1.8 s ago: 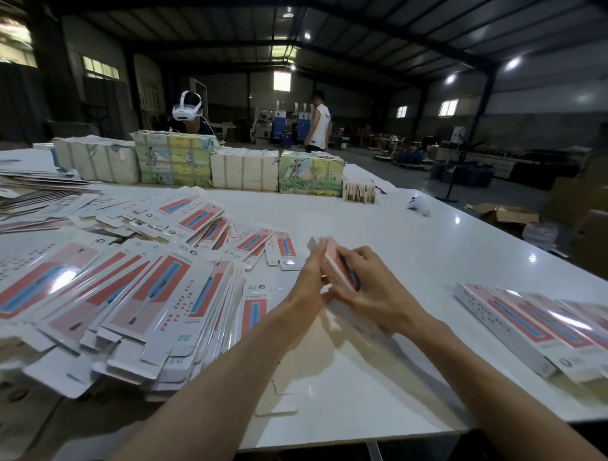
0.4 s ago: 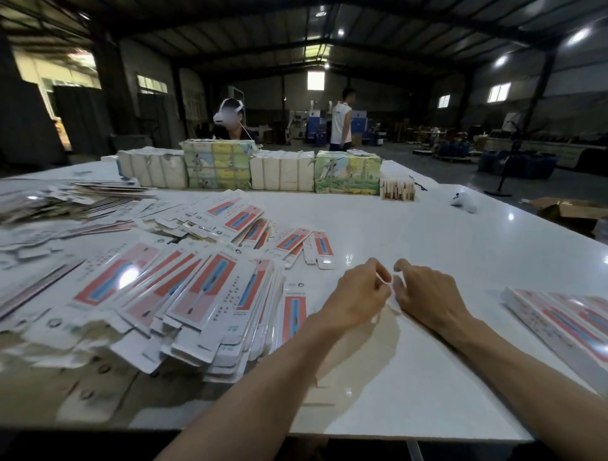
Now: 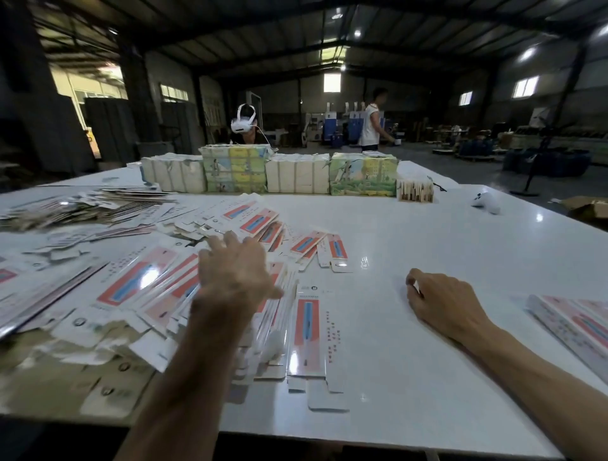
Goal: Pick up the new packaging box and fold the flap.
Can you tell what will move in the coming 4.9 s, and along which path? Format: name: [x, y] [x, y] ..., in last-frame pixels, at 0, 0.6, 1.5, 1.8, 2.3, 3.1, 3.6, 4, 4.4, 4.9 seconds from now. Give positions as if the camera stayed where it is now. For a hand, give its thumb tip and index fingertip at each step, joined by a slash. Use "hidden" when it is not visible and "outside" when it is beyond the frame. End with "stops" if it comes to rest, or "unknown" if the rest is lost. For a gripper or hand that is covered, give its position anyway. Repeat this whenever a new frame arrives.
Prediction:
white and pink packaging box with blue print: [227, 278] [232, 263] [406, 269] [407, 248] [367, 271] [398, 307] [399, 310] [383, 298] [398, 300] [391, 302]
left hand: [283, 290]/[246, 252] [238, 269]/[221, 256] [362, 240]/[387, 264] [414, 280]/[407, 254] [340, 233]/[370, 242] [380, 252]/[402, 283] [400, 251]/[424, 295] [389, 246]/[406, 286] [381, 247]/[387, 245] [422, 280]/[392, 239]
right hand: [412, 284]/[415, 287] [411, 285]/[411, 288] [448, 257]/[446, 264] [447, 252]/[443, 255] [423, 247]/[406, 278] [409, 263]/[403, 243] [419, 245]/[409, 255] [407, 250]/[407, 239] [413, 248]/[417, 242] [410, 252]/[403, 249]

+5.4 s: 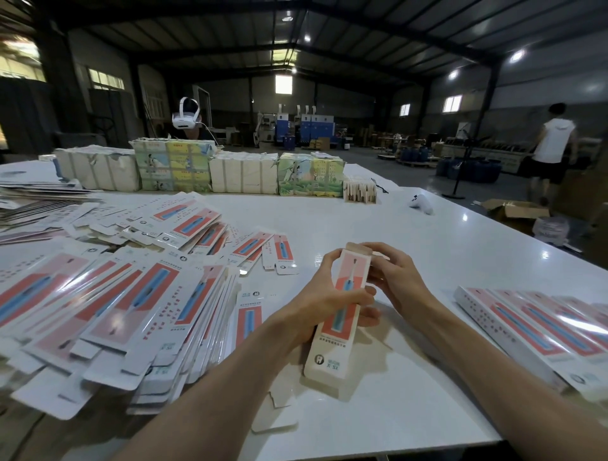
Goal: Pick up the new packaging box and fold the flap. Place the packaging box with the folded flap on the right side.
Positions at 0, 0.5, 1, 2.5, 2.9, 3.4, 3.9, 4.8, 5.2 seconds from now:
white and pink packaging box with blue print: [342, 309] [339, 311] [339, 313] [366, 270] [474, 309] [499, 329] [517, 331] stops
white and pink packaging box with blue print: [142, 298] [142, 298] [142, 298] [142, 298] [142, 298] [142, 298] [142, 298] [139, 279] [256, 218]
left hand: [374, 297]/[349, 254] [376, 299]/[350, 254] [375, 300]/[353, 250] [331, 254]/[347, 263] [351, 300]/[364, 305] [354, 300]/[366, 306] [345, 284]/[350, 284] [159, 305]/[121, 265] [263, 210]/[250, 207]
right hand: [367, 254]/[354, 251] [367, 251]/[356, 255] [368, 252]/[354, 253] [355, 281]/[363, 259] [456, 310]/[464, 296] [470, 306]/[475, 289] [359, 266]/[355, 270] [354, 276]/[344, 277] [358, 267]/[347, 262]

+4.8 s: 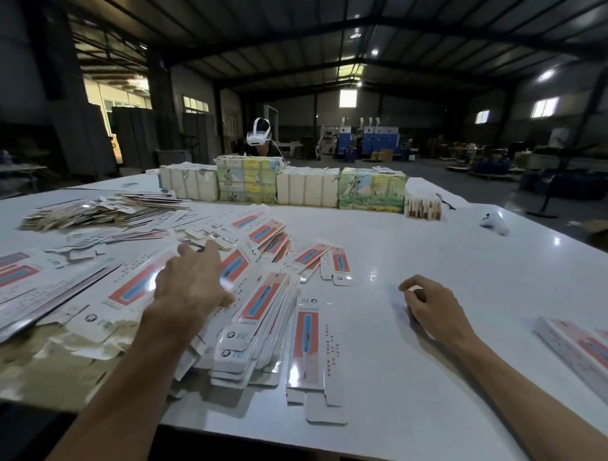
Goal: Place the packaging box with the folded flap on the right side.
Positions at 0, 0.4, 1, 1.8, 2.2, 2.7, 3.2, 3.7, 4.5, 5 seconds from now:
white and pink packaging box with blue print: [224, 276] [321, 231] [402, 289] [365, 279] [387, 313] [385, 311] [392, 305] [396, 313] [388, 325] [387, 326]
left hand: [238, 299]/[213, 263] [328, 224]/[317, 221] [358, 246]/[379, 267] [341, 250]/[372, 256] [376, 270]/[392, 291] [393, 270]/[406, 298] [384, 267]/[398, 272] [423, 292]/[391, 252] [420, 316]/[396, 270] [420, 324]/[397, 267]
right hand: [412, 293]/[401, 293] [417, 284]/[405, 279] [441, 276]/[440, 277] [407, 266]/[402, 295] [405, 270]/[403, 257] [413, 263]/[408, 271] [414, 260]/[421, 253] [409, 263]/[409, 256] [421, 264]/[401, 267] [418, 268]/[405, 271]

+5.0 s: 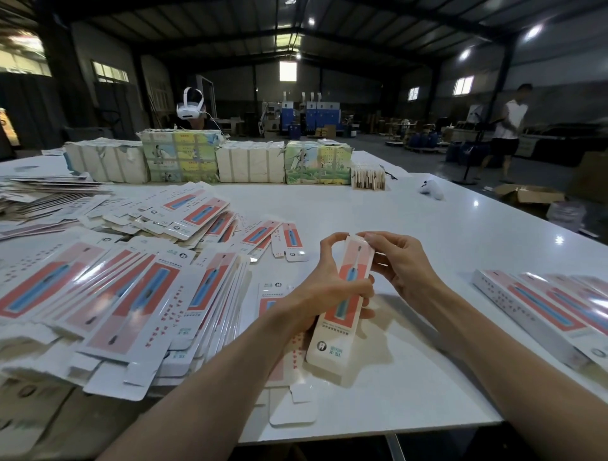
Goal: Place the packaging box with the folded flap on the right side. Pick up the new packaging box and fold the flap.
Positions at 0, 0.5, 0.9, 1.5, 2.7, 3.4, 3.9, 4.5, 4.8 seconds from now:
white and pink packaging box with blue print: [343, 298] [341, 295] [311, 301] [325, 291] [517, 295] [544, 291] stops
white and pink packaging box with blue print: [142, 301] [142, 301] [142, 301] [142, 301] [142, 301] [142, 301] [146, 318] [211, 217] [345, 256]
left hand: [374, 291]/[348, 237] [369, 283]/[346, 231] [364, 282]/[340, 233] [345, 239]/[351, 248] [372, 298]/[383, 302] [359, 265]/[371, 265] [193, 315]/[143, 256] [228, 214]/[214, 213] [359, 240]/[351, 244]
right hand: [369, 236]/[357, 240] [367, 236]/[354, 237] [357, 245]/[355, 244] [347, 246]/[338, 250] [498, 291]/[504, 275] [370, 261]/[365, 263] [367, 264]/[358, 267] [366, 265]/[357, 270] [403, 222]/[382, 244]

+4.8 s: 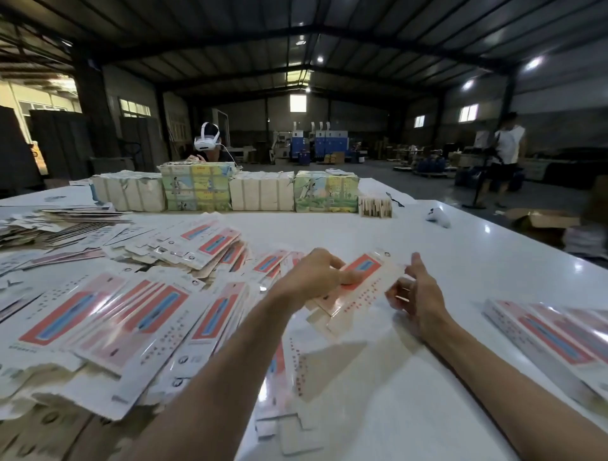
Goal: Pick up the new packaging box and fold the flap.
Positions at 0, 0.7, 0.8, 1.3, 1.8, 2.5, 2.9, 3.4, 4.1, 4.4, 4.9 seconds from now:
white and pink packaging box with blue print: [351, 287] [369, 273] [356, 278] [321, 277] [359, 316] [359, 318] [344, 306] [352, 307] [354, 318] [360, 325] [358, 327]
left hand: [365, 271]/[357, 274] [388, 312]/[380, 283] [383, 293]/[374, 271] [283, 254]/[317, 253] [334, 267]/[363, 292] [349, 268]/[371, 300] [343, 264]/[363, 294] [336, 261]/[332, 242] [380, 304]/[351, 261] [393, 316]/[365, 266] [390, 312]/[364, 264]
right hand: [408, 253]/[388, 274] [398, 262]/[394, 268] [393, 264]/[388, 267] [351, 294]/[360, 300] [366, 270]/[364, 254] [368, 265]/[364, 273] [362, 266]/[365, 248] [363, 264]/[367, 250] [366, 268]/[363, 270] [383, 262]/[376, 257] [379, 264]/[368, 264]

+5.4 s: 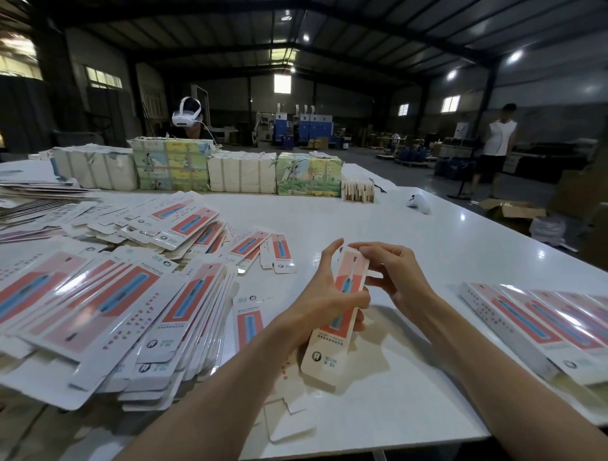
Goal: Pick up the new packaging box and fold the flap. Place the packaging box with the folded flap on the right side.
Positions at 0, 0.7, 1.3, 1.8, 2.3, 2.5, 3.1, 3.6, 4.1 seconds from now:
white and pink packaging box with blue print: [338, 310] [326, 307] [338, 289] [395, 274] [483, 308] [487, 308] [499, 312] stops
white and pink packaging box with blue print: [112, 303] [112, 303] [112, 303] [112, 303] [112, 303] [112, 303] [112, 303] [121, 296] [137, 267]
left hand: [370, 300]/[345, 240] [361, 288]/[333, 242] [322, 241]/[334, 253] [354, 295]/[364, 293] [360, 303]/[371, 308] [360, 303]/[372, 307] [345, 268]/[346, 263] [165, 309]/[116, 263] [160, 271]/[139, 243]
right hand: [363, 249]/[350, 249] [348, 252]/[343, 247] [334, 259]/[331, 252] [383, 286]/[391, 263] [467, 308]/[475, 290] [477, 308]/[481, 289] [362, 274]/[359, 277] [356, 281]/[349, 285] [355, 282]/[348, 287]

